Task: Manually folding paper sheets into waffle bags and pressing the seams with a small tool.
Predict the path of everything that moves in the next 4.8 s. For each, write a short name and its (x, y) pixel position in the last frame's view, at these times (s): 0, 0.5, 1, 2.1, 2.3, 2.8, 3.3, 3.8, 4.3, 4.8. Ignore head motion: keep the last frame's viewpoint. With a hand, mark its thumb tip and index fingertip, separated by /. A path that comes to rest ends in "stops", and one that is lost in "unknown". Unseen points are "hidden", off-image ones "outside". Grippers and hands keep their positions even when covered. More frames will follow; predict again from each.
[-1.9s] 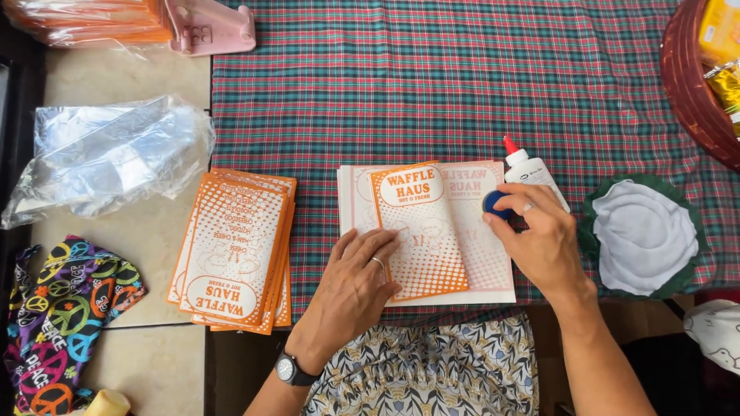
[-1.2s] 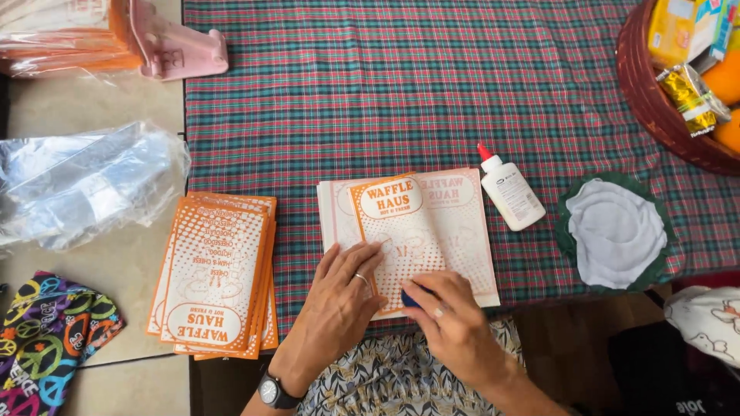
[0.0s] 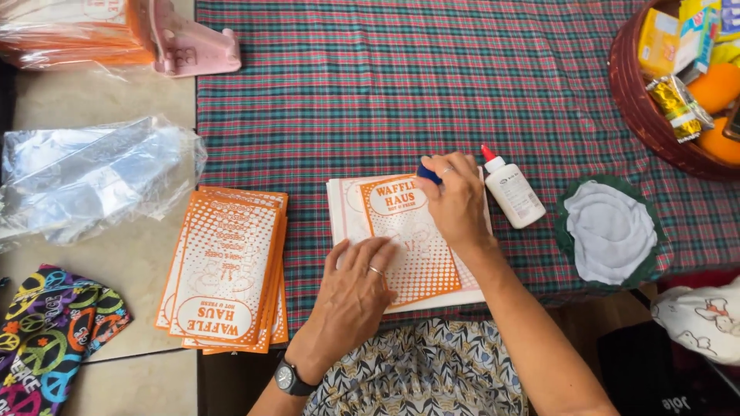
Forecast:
folded orange and white waffle bag: (409, 239) (409, 236) (416, 235) (418, 224) (411, 235) (406, 234) (420, 257) (330, 266) (246, 239) (251, 229)
small round blue pressing tool: (429, 173) (420, 188) (488, 269) (481, 257) (463, 284) (439, 262) (486, 187) (559, 249) (558, 242) (558, 242)
left hand: (395, 291)/(395, 247) (395, 288)/(396, 244) (398, 289)/(385, 231) (413, 294)/(411, 262) (417, 285)/(402, 262) (416, 286)/(402, 263) (432, 349)/(409, 282) (278, 282)/(273, 262) (273, 245)/(208, 234) (284, 266)/(237, 216)
right hand: (415, 181)/(424, 159) (404, 195)/(411, 178) (475, 275)/(484, 255) (465, 266)/(477, 242) (446, 294)/(460, 273) (424, 274)/(431, 247) (473, 189)/(493, 170) (552, 250)/(556, 240) (488, 292)/(506, 259) (482, 299)/(495, 265)

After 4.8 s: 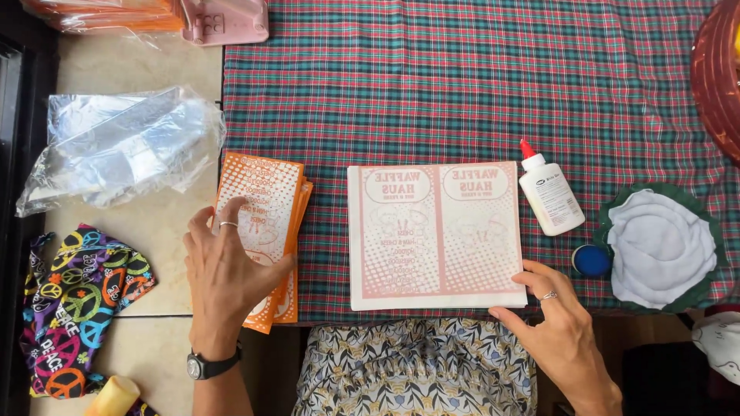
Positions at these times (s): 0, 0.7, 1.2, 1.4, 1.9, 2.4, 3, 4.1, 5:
left hand: (290, 258)/(247, 203) (378, 308)/(363, 270) (378, 316)/(366, 293) (376, 312)/(365, 291) (374, 310)/(365, 287) (375, 311)/(365, 288) (378, 311)/(365, 286) (432, 319)/(418, 251) (384, 248)/(345, 209)
right hand: (496, 312)/(515, 280) (502, 315)/(521, 291) (502, 315)/(517, 291) (500, 316)/(514, 291) (427, 341)/(433, 289) (481, 319)/(497, 281) (498, 315)/(511, 284) (487, 224)/(509, 184) (511, 220)/(519, 194)

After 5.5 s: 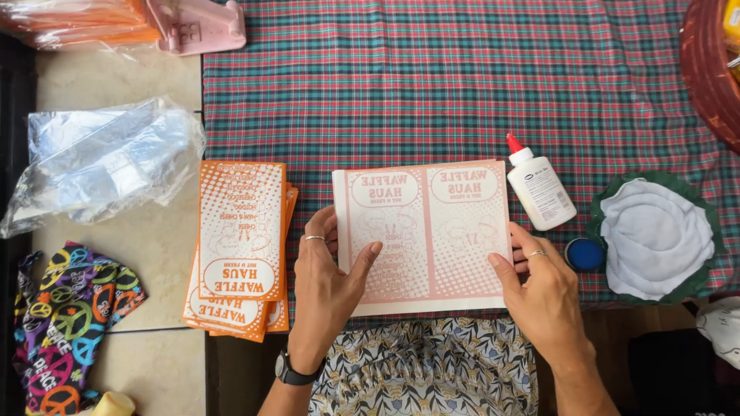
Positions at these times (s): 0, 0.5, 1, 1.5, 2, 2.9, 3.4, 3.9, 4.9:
left hand: (376, 250)/(334, 211) (356, 329)/(339, 270) (362, 319)/(354, 295) (359, 317)/(355, 290) (362, 318)/(353, 292) (359, 315)/(353, 292) (360, 314)/(353, 293) (367, 324)/(353, 294) (351, 317)/(340, 294)
right hand: (494, 260)/(513, 225) (499, 325)/(510, 278) (497, 315)/(505, 285) (492, 311)/(506, 280) (434, 310)/(438, 297) (431, 311)/(438, 296) (430, 311)/(438, 296) (430, 307)/(436, 294) (425, 305)/(428, 297)

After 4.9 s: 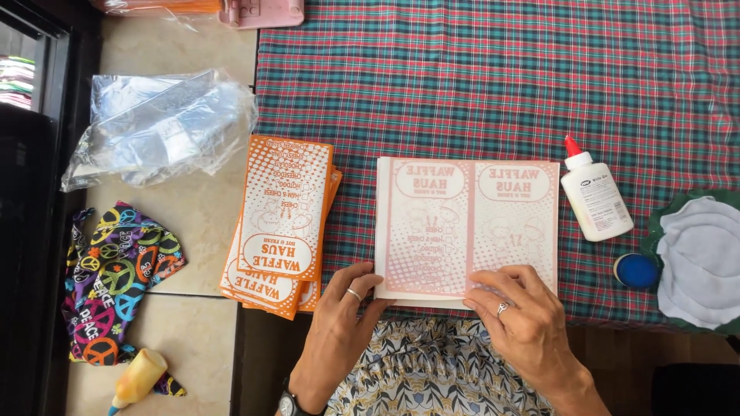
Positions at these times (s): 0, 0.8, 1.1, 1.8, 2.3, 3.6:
left hand: (388, 301)/(379, 278) (391, 294)/(385, 285) (390, 282)/(386, 277) (393, 279)/(385, 277) (393, 273)/(383, 273) (418, 315)/(450, 283)

